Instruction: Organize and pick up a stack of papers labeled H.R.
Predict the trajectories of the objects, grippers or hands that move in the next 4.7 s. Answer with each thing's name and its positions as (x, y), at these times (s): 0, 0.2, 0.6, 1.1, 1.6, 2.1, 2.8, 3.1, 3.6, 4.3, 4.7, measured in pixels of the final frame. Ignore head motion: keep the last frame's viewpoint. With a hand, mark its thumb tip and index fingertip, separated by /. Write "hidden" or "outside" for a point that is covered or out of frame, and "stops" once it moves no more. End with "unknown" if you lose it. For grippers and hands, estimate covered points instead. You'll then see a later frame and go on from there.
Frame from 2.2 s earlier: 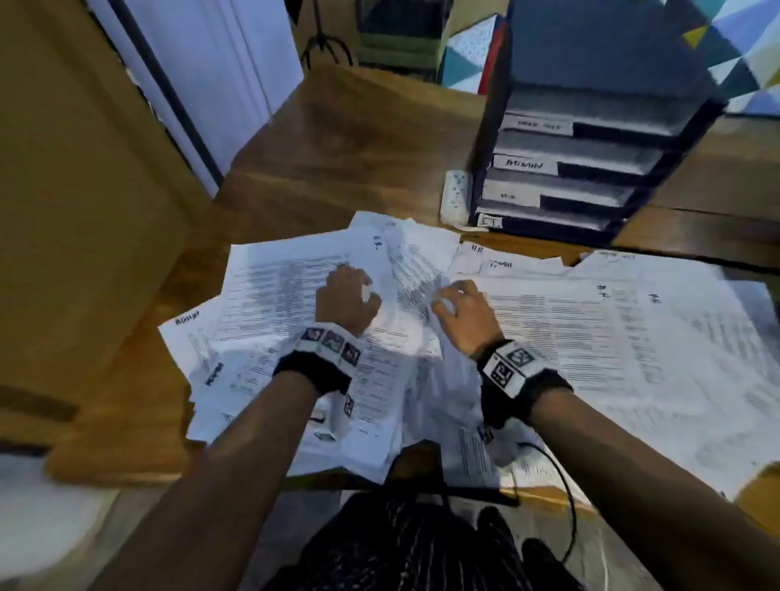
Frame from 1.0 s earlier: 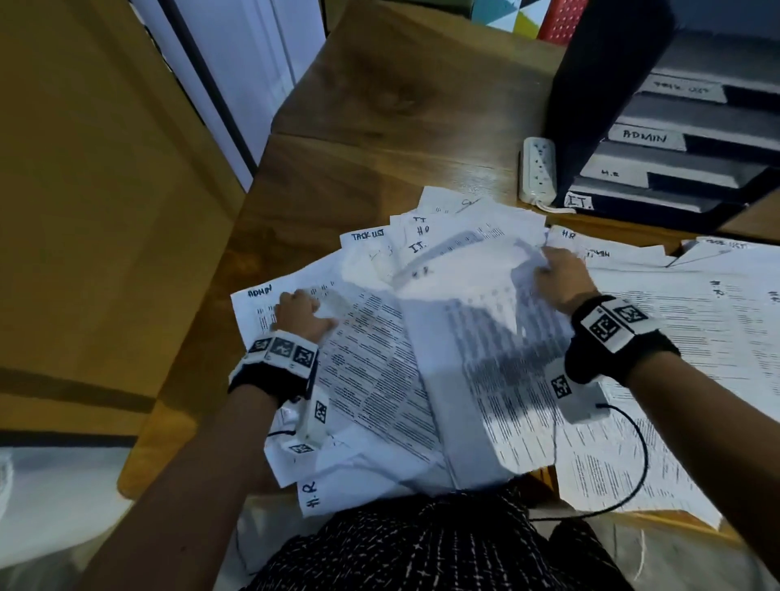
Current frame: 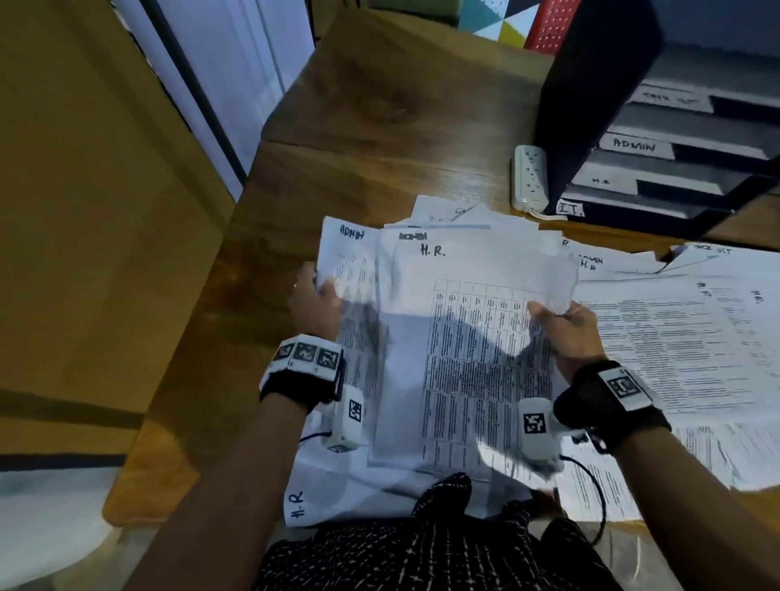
stack of H.R. papers: (463, 353) (463, 364) (476, 364) (477, 387) (480, 394) (469, 390) (468, 372) (504, 381) (509, 385) (505, 378) (502, 373)
left hand: (327, 281)/(319, 269) (370, 282)/(387, 272) (382, 283)/(381, 283) (407, 315)/(412, 305) (373, 321)/(338, 281) (387, 232)/(389, 220) (408, 268)/(405, 271) (425, 274)/(394, 270) (434, 274)/(424, 275) (415, 255)/(400, 228) (449, 244)/(444, 236)
right hand: (528, 306)/(526, 301) (527, 320)/(523, 319) (561, 318)/(558, 317) (537, 319)/(540, 308) (540, 331)/(555, 298) (521, 316)/(521, 305) (542, 308)/(567, 306) (578, 307)/(589, 313) (488, 311)/(514, 254) (497, 280)/(495, 287) (491, 270)/(485, 266)

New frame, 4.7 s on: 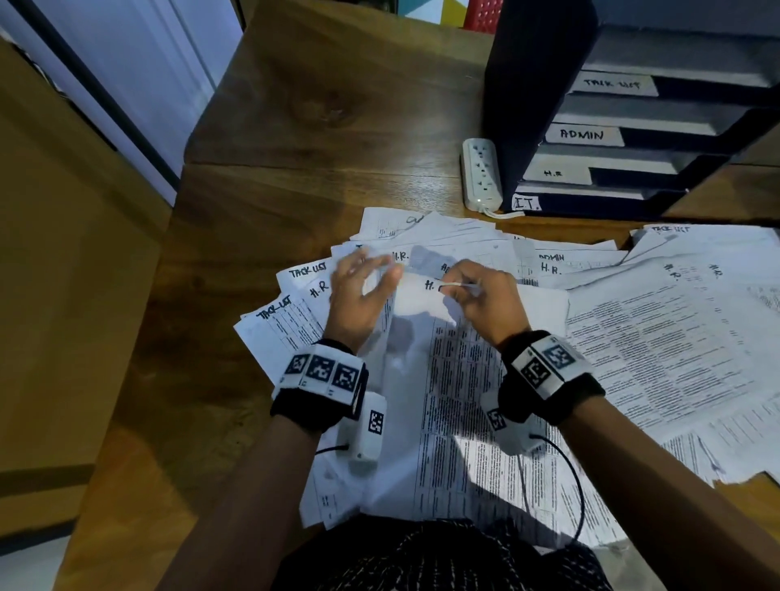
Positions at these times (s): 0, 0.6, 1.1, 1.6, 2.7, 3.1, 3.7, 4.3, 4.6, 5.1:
stack of H.R. papers: (469, 402) (467, 409) (474, 406) (473, 412) (468, 396) (462, 416) (460, 385) (474, 273) (505, 264) (474, 366)
left hand: (397, 269)/(393, 258) (388, 278)/(384, 312) (380, 264)/(380, 281) (398, 272)/(388, 276) (400, 291)/(401, 272) (330, 284)/(312, 296) (387, 245)/(405, 233) (395, 110)/(421, 102) (408, 60)/(427, 52) (390, 334)/(390, 338)
right hand: (447, 289)/(440, 286) (456, 310)/(451, 310) (447, 299)/(441, 271) (436, 311)/(435, 299) (434, 298)/(433, 294) (423, 330)/(428, 342) (435, 269)/(442, 262) (564, 195)/(682, 106) (604, 190)/(619, 184) (566, 297)/(572, 307)

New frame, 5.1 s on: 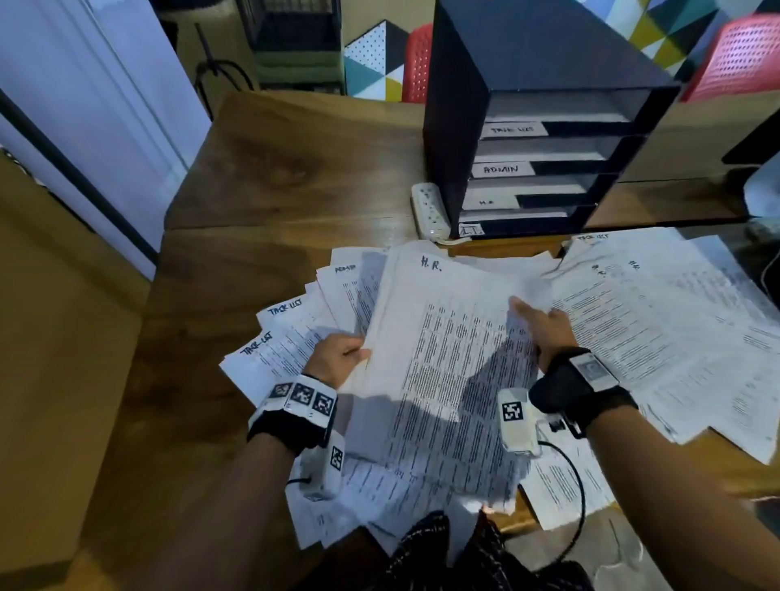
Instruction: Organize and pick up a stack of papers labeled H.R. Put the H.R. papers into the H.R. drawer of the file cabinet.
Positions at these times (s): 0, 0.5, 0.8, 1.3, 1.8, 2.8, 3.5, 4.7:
stack of H.R. papers: (445, 372) (527, 264) (606, 144) (599, 228) (609, 267) (569, 346) (560, 280) (530, 187)
stack of ADMIN papers: (366, 475) (404, 394) (433, 397) stops
left hand: (366, 353)/(367, 358) (328, 354)/(322, 354) (448, 256)/(375, 214) (505, 191)/(503, 189) (532, 230)/(530, 207) (502, 317)/(490, 312) (484, 282)/(490, 269) (500, 214)/(477, 196)
right hand: (511, 298)/(520, 308) (605, 221)/(609, 258) (734, 106)/(725, 151) (696, 159)/(718, 161) (753, 184)/(736, 177) (623, 314)/(617, 308) (619, 287)/(633, 276) (565, 197)/(575, 184)

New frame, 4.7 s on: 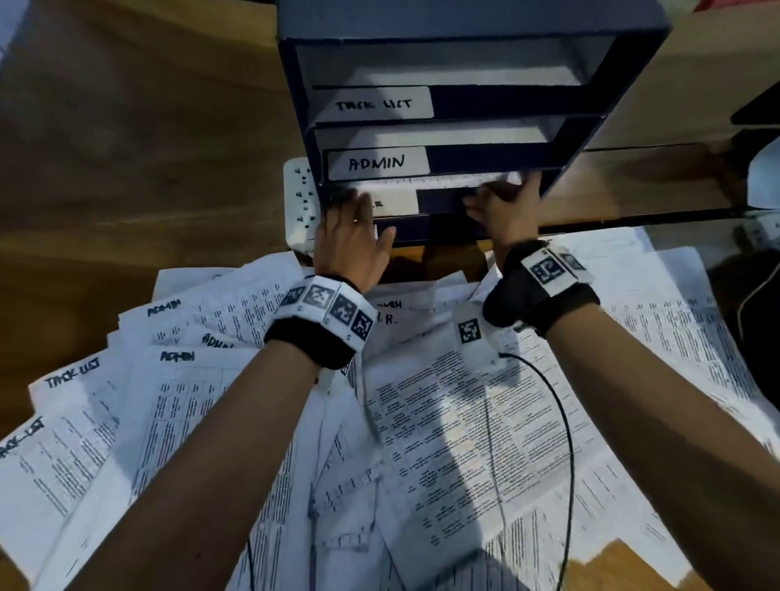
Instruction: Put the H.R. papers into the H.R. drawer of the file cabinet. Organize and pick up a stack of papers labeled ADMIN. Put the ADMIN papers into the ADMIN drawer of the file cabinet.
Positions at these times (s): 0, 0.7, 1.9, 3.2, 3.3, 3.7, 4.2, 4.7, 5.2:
stack of ADMIN papers: (183, 426) (183, 426) (320, 425) (351, 414) (368, 412) (318, 426) (243, 455) (411, 332) (453, 226)
left hand: (387, 225)/(361, 192) (327, 263)/(321, 267) (172, 419)/(185, 410) (151, 396)/(166, 408) (158, 402)/(170, 402) (188, 416)/(196, 366) (53, 539)/(52, 437) (301, 312)/(306, 294) (354, 217)/(368, 228)
right hand: (485, 197)/(503, 175) (416, 256)/(416, 246) (356, 443)/(359, 418) (399, 406)/(414, 385) (411, 417)/(415, 410) (374, 448)/(376, 437) (362, 448)/(397, 410) (521, 319)/(517, 328) (547, 320)/(541, 305)

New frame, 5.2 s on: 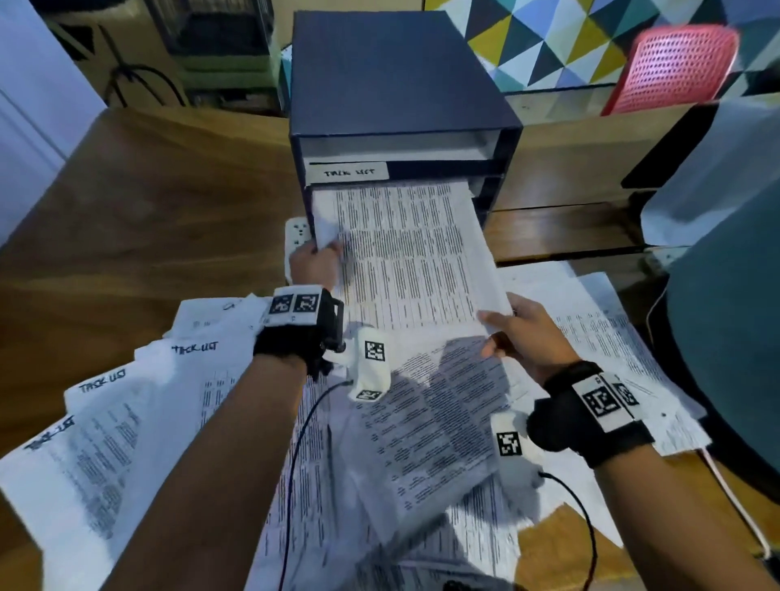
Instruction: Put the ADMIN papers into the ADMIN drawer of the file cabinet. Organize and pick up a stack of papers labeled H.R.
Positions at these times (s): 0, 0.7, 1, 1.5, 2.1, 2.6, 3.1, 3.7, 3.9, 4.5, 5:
stack of ADMIN papers: (408, 250) (397, 195) (396, 193) stops
stack of H.R. papers: (439, 420) (439, 420) (439, 420) (439, 420) (458, 349) (501, 405) (490, 387) (473, 485) (465, 513) (445, 428) (425, 446)
left hand: (337, 246)/(347, 252) (364, 244)/(352, 209) (369, 225)/(352, 201) (373, 295)/(357, 268) (390, 352)/(391, 340) (406, 366)/(387, 325) (414, 375)/(412, 390) (354, 393)/(341, 381) (385, 401)/(328, 375) (244, 251)/(254, 256) (350, 381)/(341, 406)
right hand: (479, 311)/(476, 304) (451, 202)/(464, 193) (418, 216)/(426, 199) (442, 261)/(442, 242) (502, 370)/(541, 355) (556, 413)/(565, 418) (532, 397)/(557, 391) (516, 443)/(524, 442) (500, 455)/(508, 452) (490, 407)/(507, 400) (500, 388)/(505, 370)

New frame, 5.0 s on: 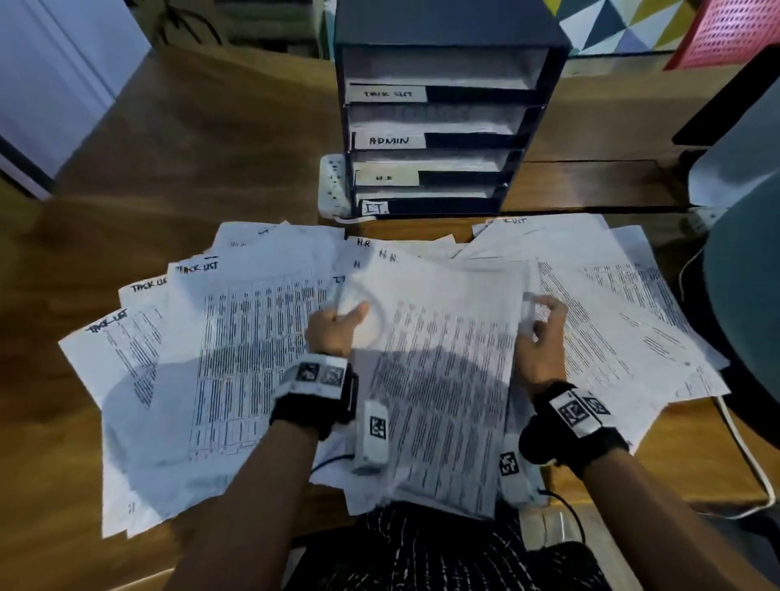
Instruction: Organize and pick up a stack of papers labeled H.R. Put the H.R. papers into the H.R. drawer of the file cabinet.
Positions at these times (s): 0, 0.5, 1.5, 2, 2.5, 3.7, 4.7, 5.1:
stack of H.R. papers: (439, 378) (462, 376) (453, 376) (465, 340) (455, 158) (438, 260) (425, 157) (416, 153)
left hand: (374, 300)/(364, 324) (336, 316)/(331, 290) (362, 293)/(371, 315) (400, 276)/(351, 267) (332, 154)/(329, 138) (381, 258)/(373, 263) (376, 188)/(375, 185) (381, 173)/(388, 170)
right hand: (518, 320)/(525, 302) (522, 341)/(521, 345) (528, 353)/(515, 347) (504, 303)/(537, 241) (549, 193)/(617, 125) (504, 295)/(503, 287) (472, 168)/(467, 165) (438, 174)/(426, 167)

